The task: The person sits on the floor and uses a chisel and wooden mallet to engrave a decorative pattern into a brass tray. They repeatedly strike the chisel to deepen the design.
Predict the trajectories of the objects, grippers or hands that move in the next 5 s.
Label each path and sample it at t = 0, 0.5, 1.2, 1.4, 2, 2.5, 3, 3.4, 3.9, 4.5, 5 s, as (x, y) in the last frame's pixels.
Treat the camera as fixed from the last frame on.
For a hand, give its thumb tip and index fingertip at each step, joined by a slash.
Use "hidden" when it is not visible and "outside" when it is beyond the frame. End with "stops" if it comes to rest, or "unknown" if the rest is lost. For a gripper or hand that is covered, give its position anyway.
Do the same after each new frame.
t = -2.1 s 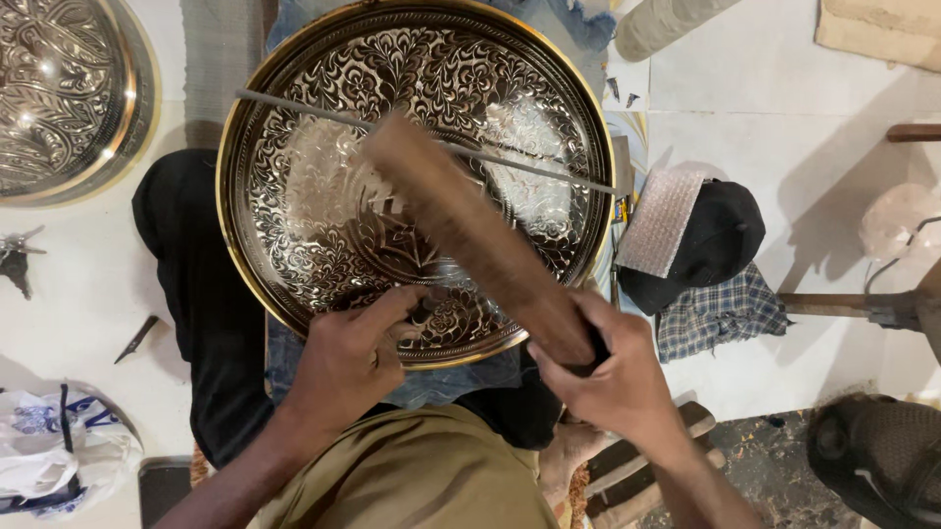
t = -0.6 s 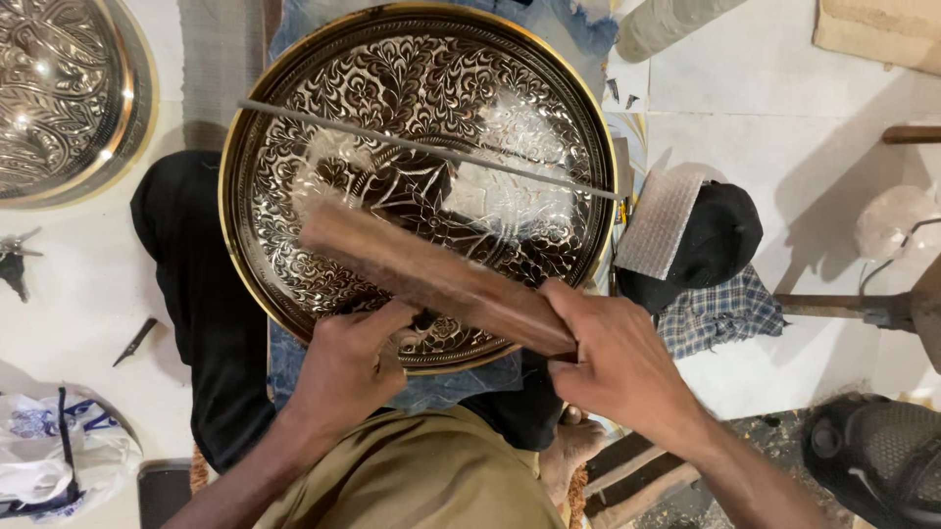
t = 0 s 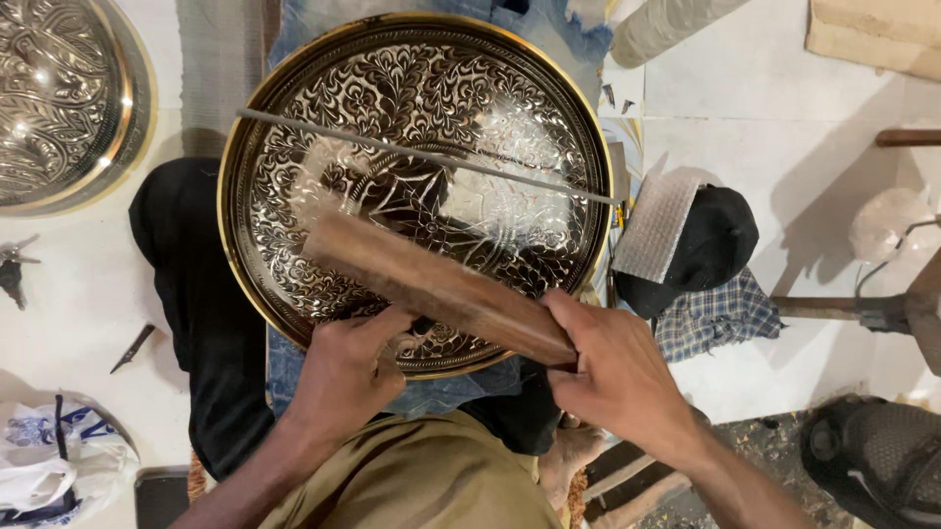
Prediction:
wooden stick mallet: (445, 291) (466, 267) (471, 234) (426, 265) (426, 212) (420, 264) (552, 334) (521, 327) (590, 322) (544, 327) (558, 349)
small metal chisel: (419, 325) (422, 325) (419, 323) (417, 328) (421, 324) (418, 320) (452, 317) (449, 320) (445, 324) (446, 325) (453, 327)
left hand: (387, 366)/(418, 310) (386, 366)/(424, 303) (385, 355)/(419, 300) (384, 358)/(419, 304) (391, 358)/(417, 300) (390, 356)/(428, 296) (395, 332)/(453, 306) (388, 325)/(445, 310) (388, 329)/(456, 314) (391, 328)/(457, 310) (394, 336)/(460, 309)
right hand: (553, 366)/(550, 317) (535, 360)/(537, 313) (535, 353)/(543, 316) (538, 361)/(537, 313) (527, 333)/(537, 286) (537, 357)/(538, 298) (502, 405)/(519, 395) (529, 389)/(556, 374) (551, 384)/(562, 366) (534, 385)/(549, 368) (532, 392)/(552, 356)

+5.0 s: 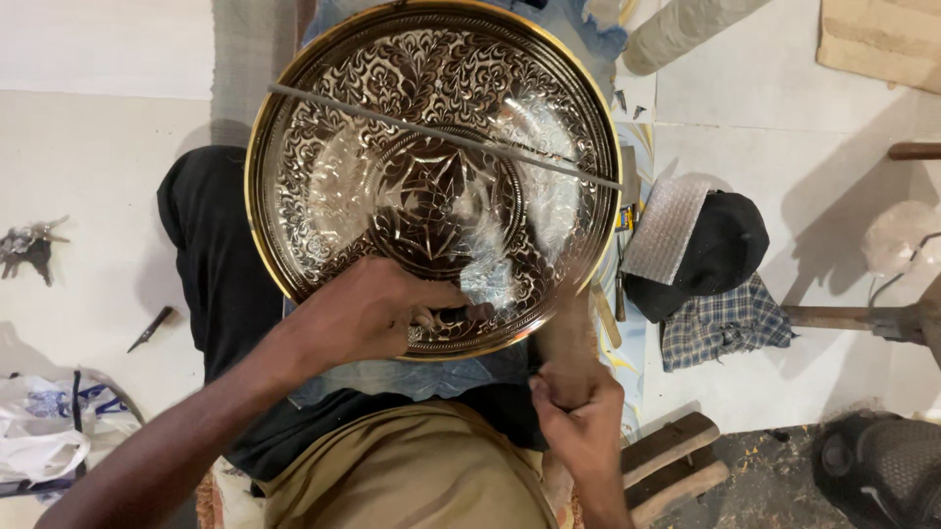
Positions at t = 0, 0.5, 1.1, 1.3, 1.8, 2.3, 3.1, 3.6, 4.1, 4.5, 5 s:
wooden stick mallet: (568, 347) (540, 323) (543, 334) (538, 325) (574, 311) (588, 338) (568, 333) (650, 278) (532, 287) (587, 282) (509, 295)
small metal chisel: (463, 314) (457, 314) (464, 316) (465, 315) (465, 299) (465, 307) (454, 293) (457, 301) stops
left hand: (405, 322)/(471, 296) (406, 316)/(468, 294) (409, 315)/(474, 296) (408, 317)/(480, 295) (405, 318)/(460, 282) (404, 321)/(463, 283) (392, 324)/(444, 277) (399, 328)/(452, 278) (399, 331)/(457, 282) stops
right hand: (539, 389)/(561, 354) (548, 383)/(564, 361) (548, 379)/(564, 370) (546, 380)/(561, 372) (535, 376)/(552, 362) (567, 380)/(578, 357) (525, 394)/(548, 380) (552, 356)/(567, 348) (544, 371)/(555, 343) (551, 378)/(554, 349) (548, 375)/(559, 352)

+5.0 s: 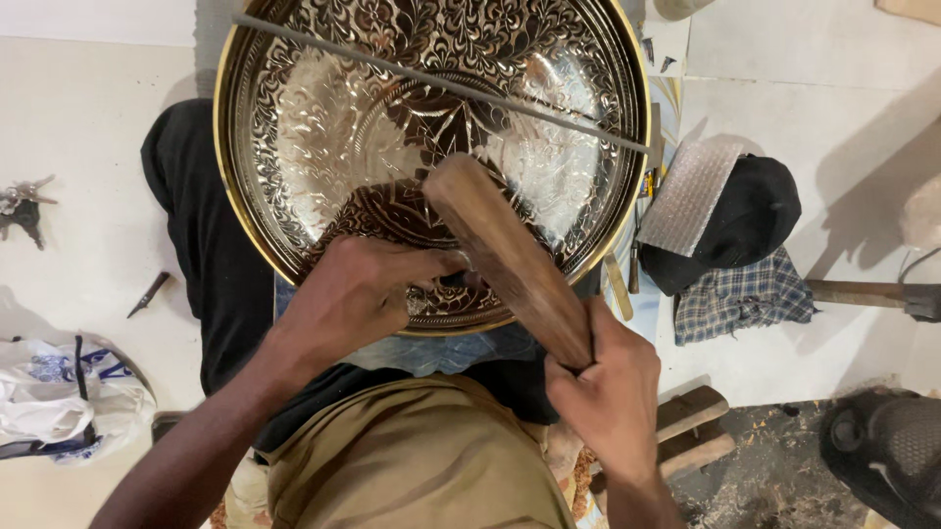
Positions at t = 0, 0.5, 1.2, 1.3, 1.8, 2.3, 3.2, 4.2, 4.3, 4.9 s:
wooden stick mallet: (513, 264) (636, 282) (610, 265) (621, 257) (729, 281) (609, 281) (663, 290) (648, 276) (643, 271) (542, 281)
small metal chisel: (459, 278) (468, 281) (475, 272) (473, 272) (478, 278) (405, 240) (414, 501) (413, 483) (385, 355) (395, 270)
left hand: (397, 298)/(461, 254) (404, 294)/(470, 259) (410, 288)/(473, 246) (406, 292)/(467, 251) (409, 294)/(471, 253) (415, 274)/(428, 237) (450, 474)/(466, 399) (446, 435)/(453, 399) (408, 350)/(406, 349) (397, 302)/(404, 260)
right hand: (552, 348)/(565, 325) (547, 339)/(563, 324) (549, 339)/(568, 329) (550, 337)/(568, 326) (556, 330)/(574, 323) (539, 357)/(558, 339) (565, 345)/(591, 326) (552, 334)/(576, 314) (549, 336)/(573, 313) (517, 358)/(541, 336)

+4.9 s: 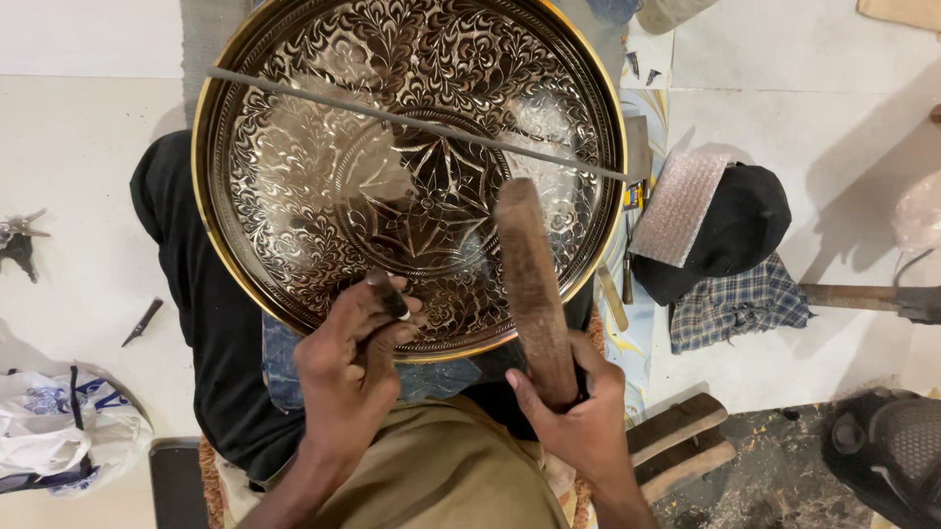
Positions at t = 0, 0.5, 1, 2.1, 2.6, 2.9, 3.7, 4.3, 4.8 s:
wooden stick mallet: (535, 298) (438, 269) (420, 281) (373, 260) (372, 243) (376, 259) (369, 266) (413, 186) (446, 229)
small metal chisel: (388, 295) (406, 307) (403, 317) (408, 310) (412, 307) (411, 310) (408, 310) (432, 298) (427, 304)
left hand: (392, 326)/(397, 285) (388, 333)/(398, 290) (396, 319)/(402, 305) (393, 333)/(404, 303) (396, 342)/(403, 287) (395, 344)/(404, 297) (393, 331)/(403, 305) (391, 332)/(432, 292) (386, 328)/(426, 293)
right hand: (513, 377)/(536, 354) (538, 353)/(532, 286) (565, 319)/(561, 276) (536, 324)/(532, 271) (536, 327)/(522, 277) (535, 328)/(528, 271) (524, 315)/(519, 259) (477, 314)/(485, 266) (511, 322)/(523, 274)

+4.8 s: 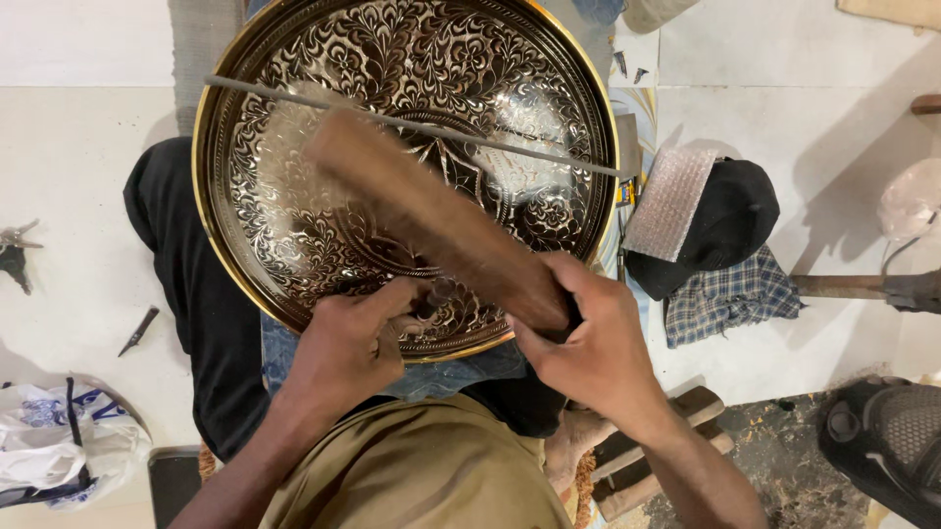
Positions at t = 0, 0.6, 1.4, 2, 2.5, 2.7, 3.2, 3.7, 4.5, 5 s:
wooden stick mallet: (444, 225) (451, 213) (432, 253) (439, 263) (470, 231) (444, 247) (425, 263) (416, 258) (450, 203) (462, 159)
small metal chisel: (426, 301) (427, 304) (430, 306) (431, 307) (437, 304) (430, 302) (415, 303) (419, 303) (417, 280) (418, 288)
left hand: (386, 326)/(425, 290) (390, 345)/(424, 291) (395, 343)/(430, 291) (396, 333)/(428, 295) (397, 343)/(437, 289) (389, 333)/(430, 281) (392, 326)/(415, 276) (392, 326)/(417, 283) (384, 315)/(410, 276) (385, 318)/(410, 279)
right hand: (511, 316)/(522, 267) (532, 326)/(541, 287) (539, 338)/(547, 294) (542, 344)/(544, 295) (527, 335)/(529, 290) (540, 338)/(541, 295) (546, 317)/(543, 272) (547, 323)/(543, 282) (515, 304)/(523, 270) (509, 276)/(517, 234)

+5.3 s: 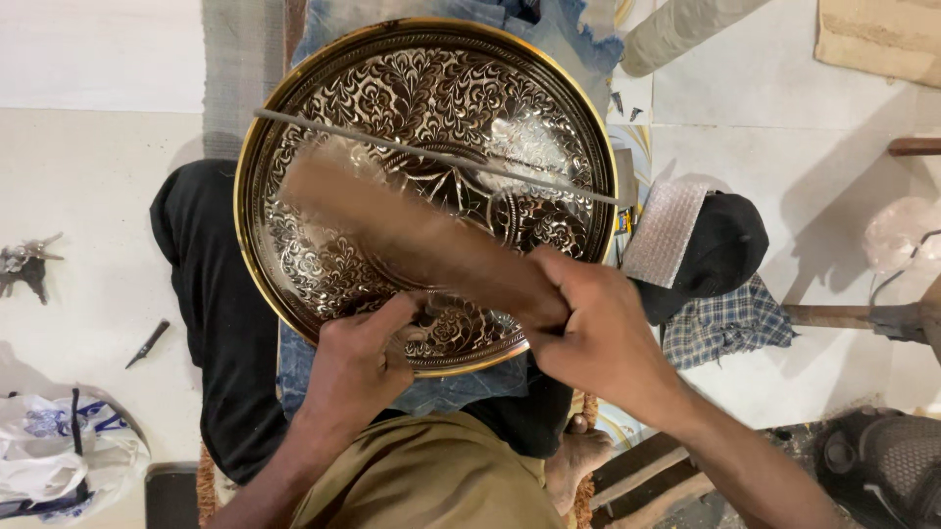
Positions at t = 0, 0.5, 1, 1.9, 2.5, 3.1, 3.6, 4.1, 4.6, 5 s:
wooden stick mallet: (426, 242) (442, 222) (483, 186) (431, 261) (431, 270) (430, 271) (436, 230) (397, 266) (406, 292) (459, 187)
right hand: (534, 325)/(538, 291) (537, 334)/(539, 291) (532, 333)/(530, 285) (531, 337)/(537, 296) (532, 344)/(538, 302) (533, 347)/(530, 307) (529, 315)/(549, 293) (528, 334)/(520, 284) (536, 334)/(543, 291) (519, 308)/(528, 265)

